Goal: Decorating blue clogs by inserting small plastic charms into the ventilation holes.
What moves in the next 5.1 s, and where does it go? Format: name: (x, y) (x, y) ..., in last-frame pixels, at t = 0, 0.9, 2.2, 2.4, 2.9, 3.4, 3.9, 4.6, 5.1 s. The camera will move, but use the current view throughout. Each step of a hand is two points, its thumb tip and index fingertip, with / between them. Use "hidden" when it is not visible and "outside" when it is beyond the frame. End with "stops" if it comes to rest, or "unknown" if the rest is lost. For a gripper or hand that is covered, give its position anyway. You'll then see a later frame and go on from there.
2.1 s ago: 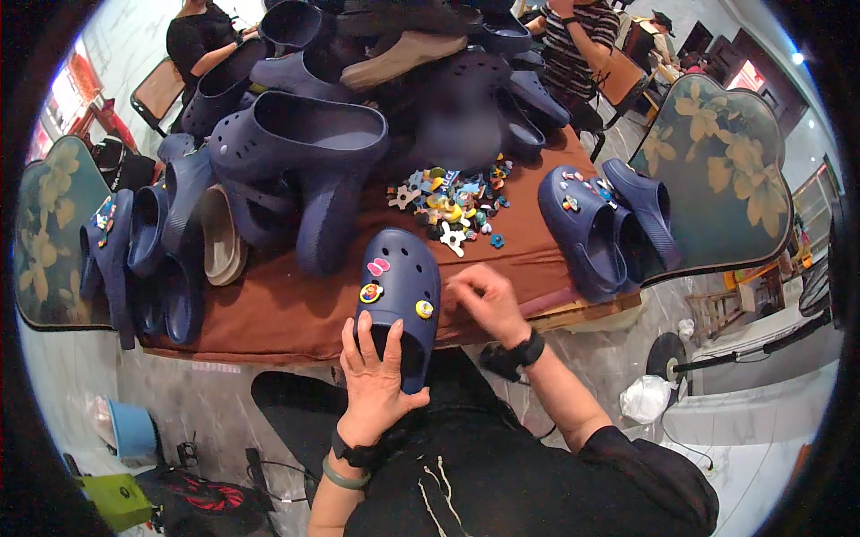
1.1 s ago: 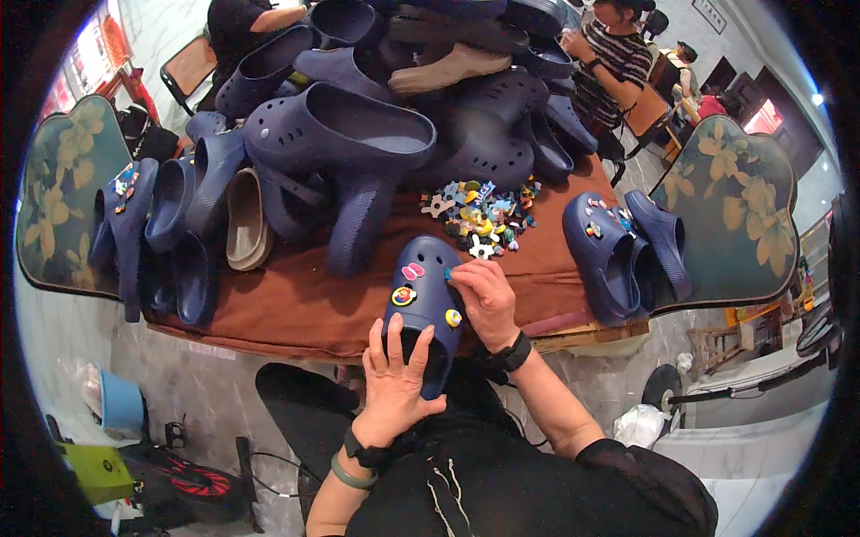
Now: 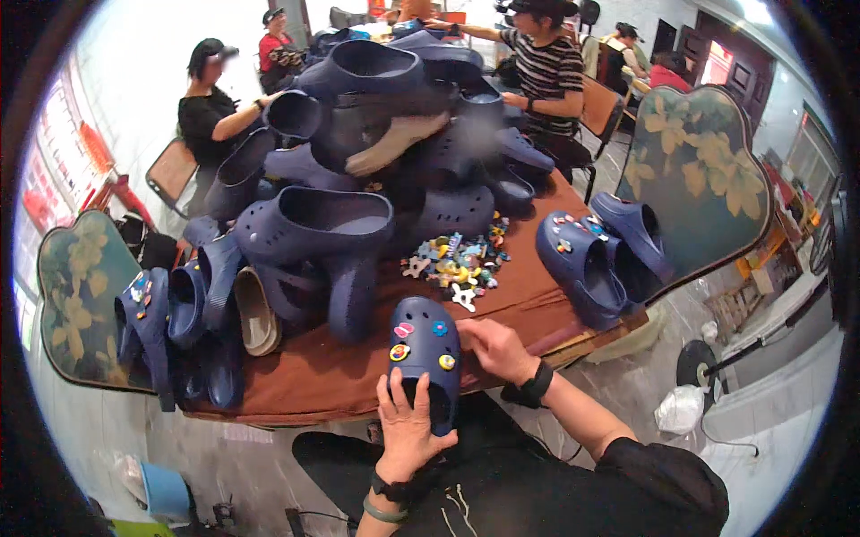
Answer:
left hand: (453, 435)/(423, 375) (458, 439)/(431, 380) (460, 441)/(438, 383) (456, 438)/(431, 378) (458, 442)/(432, 380) (453, 441)/(428, 381) (449, 443)/(423, 385) (458, 437)/(437, 377) (463, 439)/(440, 375)
right hand: (473, 338)/(464, 326) (443, 326)/(442, 317) (437, 324)/(440, 323) (436, 317)/(437, 312) (431, 326)/(427, 304) (488, 275)/(485, 276) (475, 303)/(482, 298) (430, 307)/(428, 305) (419, 316)/(425, 304)

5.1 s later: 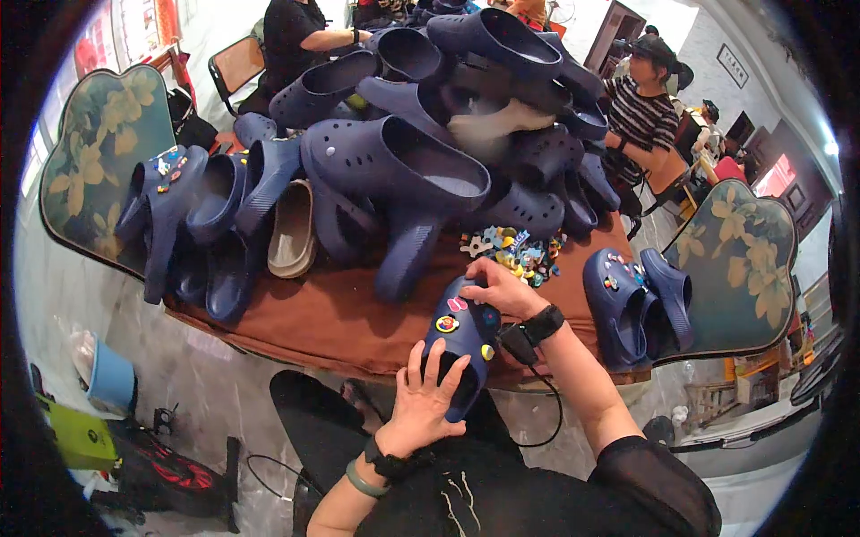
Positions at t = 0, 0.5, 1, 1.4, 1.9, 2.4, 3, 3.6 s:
navy clog with pink and yellow charms: (462, 341) (457, 337) (431, 347) (501, 304) (648, 301) (650, 300) (649, 291) (651, 283)
left hand: (458, 427)/(467, 357) (455, 425)/(459, 356) (404, 359)/(396, 332) (481, 324)/(478, 312) (508, 380)/(509, 344) (482, 389)/(493, 350) stops
right hand: (460, 292)/(466, 282) (451, 292)/(453, 271) (464, 304)/(484, 280) (506, 396)/(541, 342) (671, 339)/(667, 323) (674, 369)/(660, 358) (672, 344)/(672, 336) (657, 345)/(667, 338)

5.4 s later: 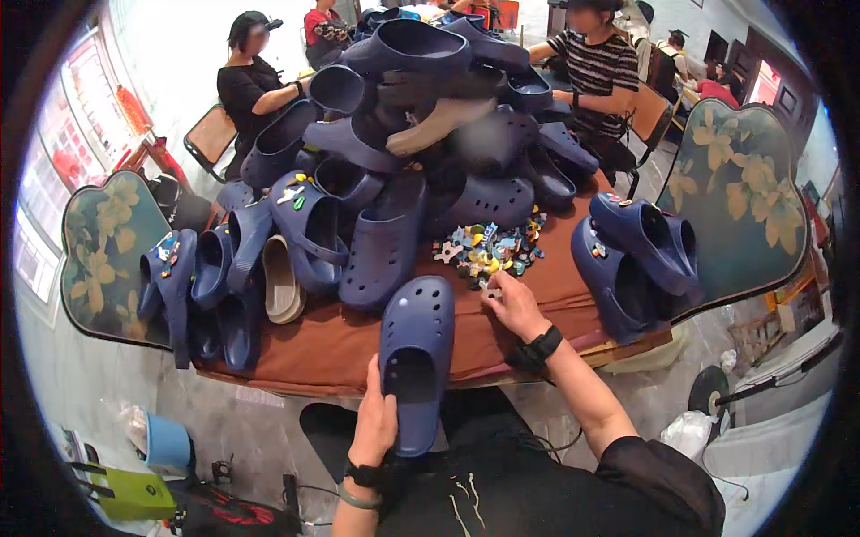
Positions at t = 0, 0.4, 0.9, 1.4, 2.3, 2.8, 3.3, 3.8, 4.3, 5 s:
navy clog with small gray charm: (415, 357) (433, 351) (433, 344) (435, 344) (439, 344) (446, 352) stops
white cartoon dog charm: (486, 289) (479, 314) (454, 317) (452, 315) (457, 314) (459, 314) (461, 315) stops
left hand: (392, 400)/(376, 353) (418, 389)/(394, 354) (472, 412)/(434, 345) (468, 407)/(436, 344) (471, 406)/(434, 345) (428, 388)/(406, 350) (432, 385)/(407, 351) (426, 386)/(406, 354) stops
right hand: (489, 299)/(490, 283) (478, 322)/(480, 306) (467, 329)/(460, 312) (468, 330)/(458, 316) (494, 255)/(493, 248) (419, 326)/(423, 327) (418, 342)/(421, 332) (427, 357)/(421, 346) (419, 357)/(417, 352) (426, 370)/(423, 359)

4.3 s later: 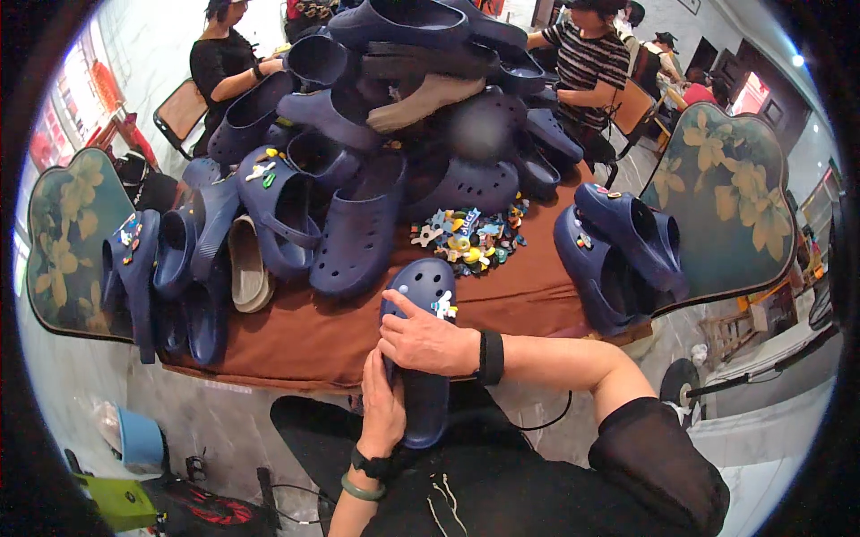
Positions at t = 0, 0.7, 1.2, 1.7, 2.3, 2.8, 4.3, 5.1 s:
navy clog with small gray charm: (419, 346) (423, 348) (434, 348) (441, 354) (437, 356) (440, 354) (441, 357) (435, 365)
white cartoon dog charm: (443, 306) (448, 308) (469, 305) hidden hidden hidden (479, 328) (481, 329)
yellow cartoon charm: hidden hidden hidden hidden hidden hidden (460, 268) (433, 311)
left hand: (398, 381)/(380, 348) (398, 379)/(381, 346) (406, 378)/(394, 343) (415, 385)/(410, 353) (416, 383)/(410, 351) (415, 383)/(410, 353) stops
right hand: (398, 350)/(396, 345) (405, 364)/(401, 351) (425, 346)/(417, 329) (433, 356)/(426, 341) (435, 332)/(430, 328) (442, 363)/(439, 343) (465, 270)/(457, 269) (447, 310)/(442, 309)

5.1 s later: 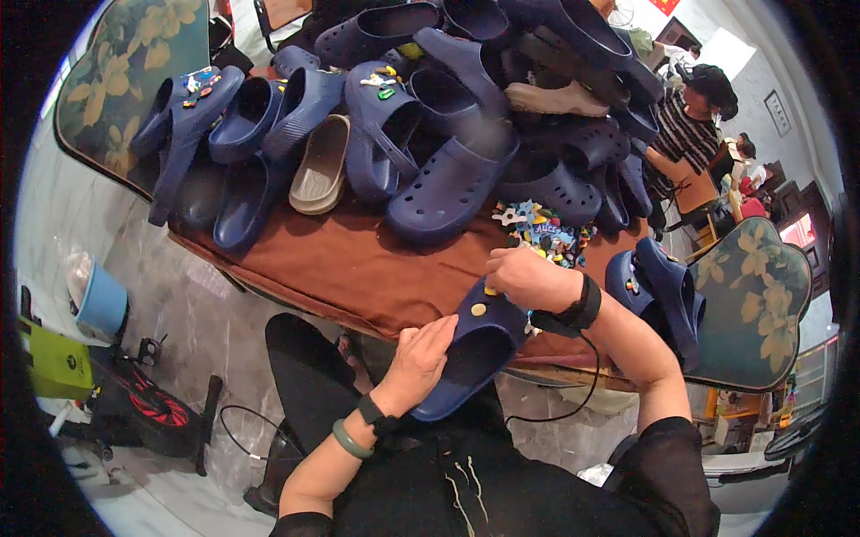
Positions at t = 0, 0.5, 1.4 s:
white cartoon dog charm: (532, 323) (535, 323) (515, 319)
pale yellow round charm: (478, 309) (480, 309) (457, 308)
right hand: (504, 293)/(499, 290) (494, 291)/(490, 287) (546, 270)/(548, 259)

